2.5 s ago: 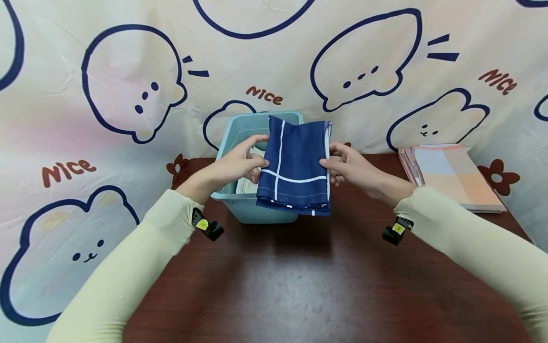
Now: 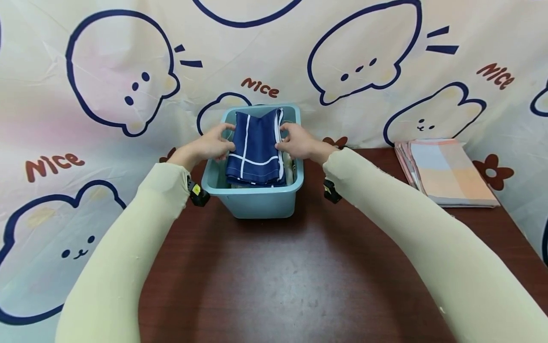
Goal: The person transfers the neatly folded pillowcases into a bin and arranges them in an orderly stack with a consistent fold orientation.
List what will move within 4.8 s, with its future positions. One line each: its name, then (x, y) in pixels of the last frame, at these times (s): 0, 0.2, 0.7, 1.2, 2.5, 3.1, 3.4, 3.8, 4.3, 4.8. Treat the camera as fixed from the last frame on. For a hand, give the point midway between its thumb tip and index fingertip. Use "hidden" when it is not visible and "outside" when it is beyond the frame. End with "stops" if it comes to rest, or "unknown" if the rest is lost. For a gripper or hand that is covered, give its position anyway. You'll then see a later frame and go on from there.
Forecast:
navy pillowcase with white stripes: (256, 149) (256, 150) (255, 151) (261, 165) stops
left hand: (231, 136) (232, 137) (232, 137) (234, 138) (243, 139) (249, 139) (252, 140) (261, 143) (276, 152) (287, 158)
right hand: (271, 137) (271, 138) (271, 138) (270, 137) (273, 138) (278, 137) (283, 139) (287, 141) (298, 153) (312, 163)

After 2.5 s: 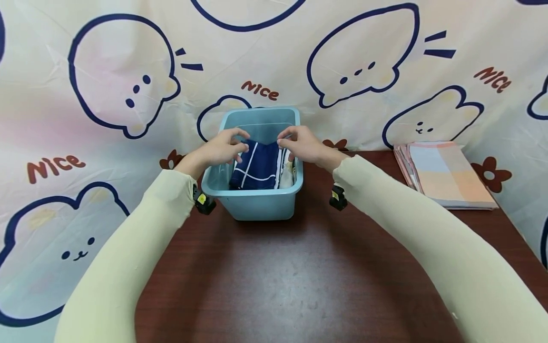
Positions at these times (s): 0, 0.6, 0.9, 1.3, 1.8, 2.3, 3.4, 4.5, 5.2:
left hand: (243, 141) (248, 141) (252, 142) (260, 145) (276, 154) (286, 160) (316, 188) (333, 207) (337, 216)
right hand: (273, 140) (277, 139) (282, 141) (287, 144) (297, 155) (312, 165) (340, 176) (361, 179) (381, 179)

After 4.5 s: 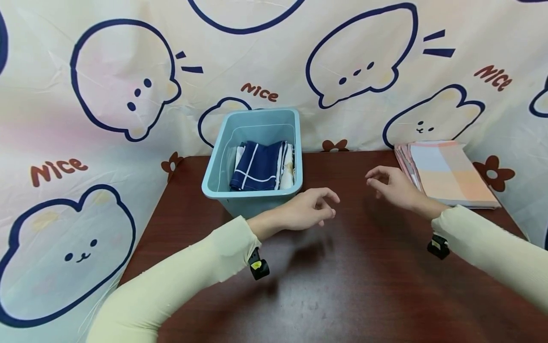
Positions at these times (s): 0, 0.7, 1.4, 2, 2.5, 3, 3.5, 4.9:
pastel peach plaid pillowcase: (446, 173) (446, 173) (446, 173) (445, 173) (445, 172) (444, 172) (433, 179) (408, 199)
left hand: (332, 208) (337, 216) (332, 218) (335, 221) (334, 222) (336, 223) (337, 223) (344, 222)
right hand: (361, 179) (382, 179) (409, 183) (415, 196) (418, 197) (419, 196) (412, 203) (380, 225)

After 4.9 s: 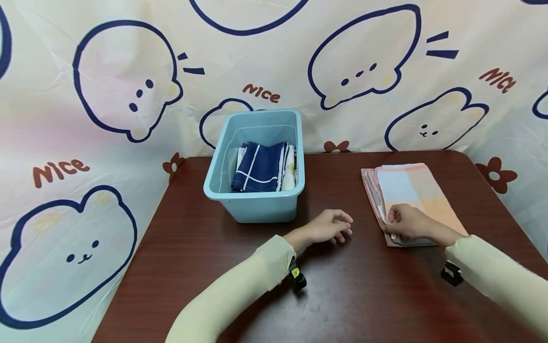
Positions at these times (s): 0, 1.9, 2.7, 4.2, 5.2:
pastel peach plaid pillowcase: (411, 202) (407, 208) (401, 214) stops
left hand: (346, 224) (367, 209) (365, 216) (364, 210) (363, 211)
right hand: (382, 227) (426, 203) (414, 206) stops

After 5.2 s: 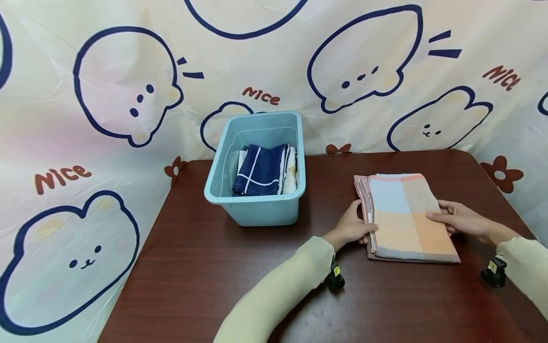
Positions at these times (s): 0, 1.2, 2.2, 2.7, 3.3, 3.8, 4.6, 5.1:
pastel peach plaid pillowcase: (404, 216) (401, 219) (395, 216) (390, 214) (388, 211) (385, 207) (380, 196) (370, 190)
left hand: (365, 213) (363, 215) (357, 213) (353, 209) (350, 205) (349, 199) (343, 188) (331, 182)
right hand: (421, 208) (416, 210) (409, 205) (404, 204) (403, 198) (401, 195) (395, 185) (388, 177)

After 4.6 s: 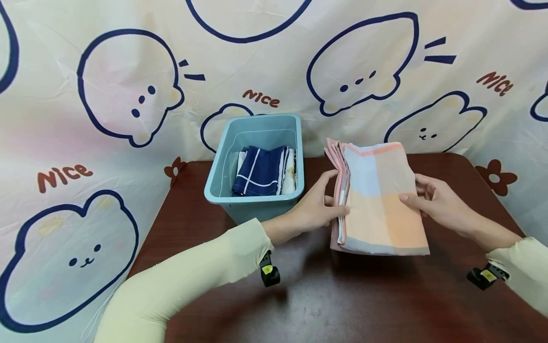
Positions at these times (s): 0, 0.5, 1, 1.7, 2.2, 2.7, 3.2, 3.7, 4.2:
pastel peach plaid pillowcase: (377, 197) (368, 191) (356, 185) (333, 173) (318, 167) (304, 163) (290, 159) (276, 154) (265, 148)
left hand: (340, 188) (329, 182) (317, 176) (294, 164) (280, 159) (266, 155) (254, 151) (243, 146) (233, 138)
right hand: (392, 187) (385, 179) (373, 173) (354, 163) (338, 155) (324, 153) (310, 149) (297, 143) (285, 137)

